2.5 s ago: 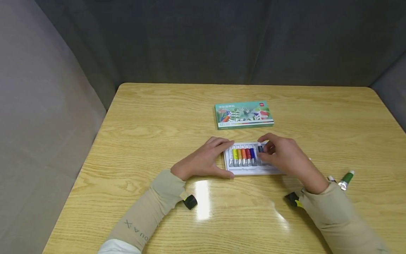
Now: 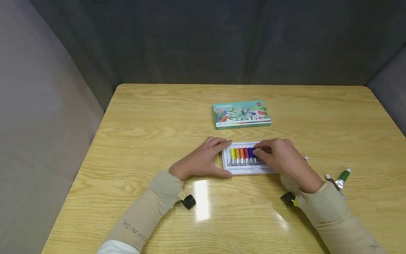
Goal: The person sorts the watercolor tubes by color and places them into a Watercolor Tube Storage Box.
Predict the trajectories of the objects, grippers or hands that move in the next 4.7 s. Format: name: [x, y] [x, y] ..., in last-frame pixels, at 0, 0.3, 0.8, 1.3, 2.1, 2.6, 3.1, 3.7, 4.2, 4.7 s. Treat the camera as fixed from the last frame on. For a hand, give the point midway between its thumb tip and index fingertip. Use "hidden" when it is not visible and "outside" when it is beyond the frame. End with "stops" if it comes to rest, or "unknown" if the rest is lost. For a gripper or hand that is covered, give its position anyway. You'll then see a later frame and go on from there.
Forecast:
right hand: [259, 149] [264, 149] [290, 147] [314, 153] unknown

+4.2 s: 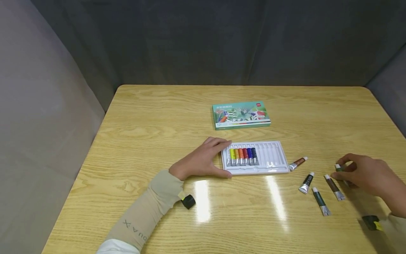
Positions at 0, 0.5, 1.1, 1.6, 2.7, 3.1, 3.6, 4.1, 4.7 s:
green paint tube: [341, 174] [339, 175] [336, 172] [327, 165] [275, 152] [265, 151] [259, 152] stops
right hand: [337, 169] [337, 169] [334, 167] [324, 160] [275, 149] [266, 148] [261, 147] stops

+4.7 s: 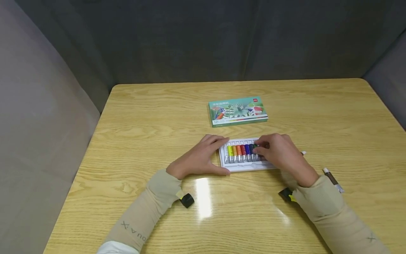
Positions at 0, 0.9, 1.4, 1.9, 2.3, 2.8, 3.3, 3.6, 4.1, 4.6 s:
right hand: [258, 146] [258, 147] [259, 145] [272, 145] [285, 149] [297, 161] [309, 176] [312, 186] [313, 190] [313, 183]

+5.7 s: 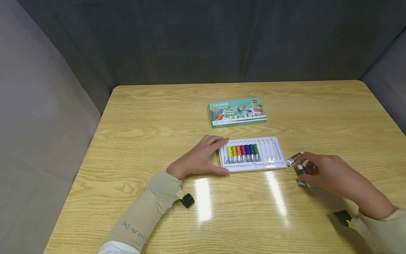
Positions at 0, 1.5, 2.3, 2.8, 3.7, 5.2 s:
dark green paint tube: [304, 175] [267, 149] [260, 149] stops
right hand: [299, 171] [266, 146] [261, 144] [262, 144] [262, 146] [267, 142]

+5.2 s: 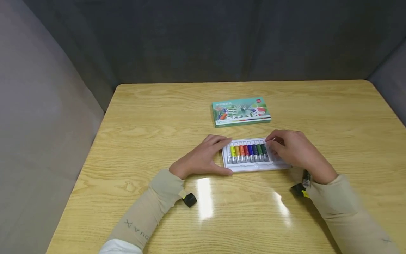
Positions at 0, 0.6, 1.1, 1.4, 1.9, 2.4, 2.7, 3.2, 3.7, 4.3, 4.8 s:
reddish-brown paint tube: hidden [299, 159] [299, 159] [298, 159] [297, 157] [296, 154] [296, 149] [281, 145] [269, 148] stops
right hand: [271, 142] [294, 140] [304, 148] [301, 154] [297, 152] [296, 149] [295, 144] [282, 142] [271, 143] stops

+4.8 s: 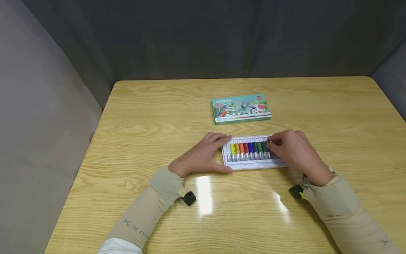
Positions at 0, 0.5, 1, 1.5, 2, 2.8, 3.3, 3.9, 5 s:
dark brown paint tube: [335, 179] [335, 179] [335, 179] [335, 179] [335, 179] [335, 179] [336, 177] [322, 167] [281, 147]
right hand: [271, 142] [270, 142] [270, 142] [271, 143] [289, 144] [330, 165] [329, 170] [316, 160] [279, 142]

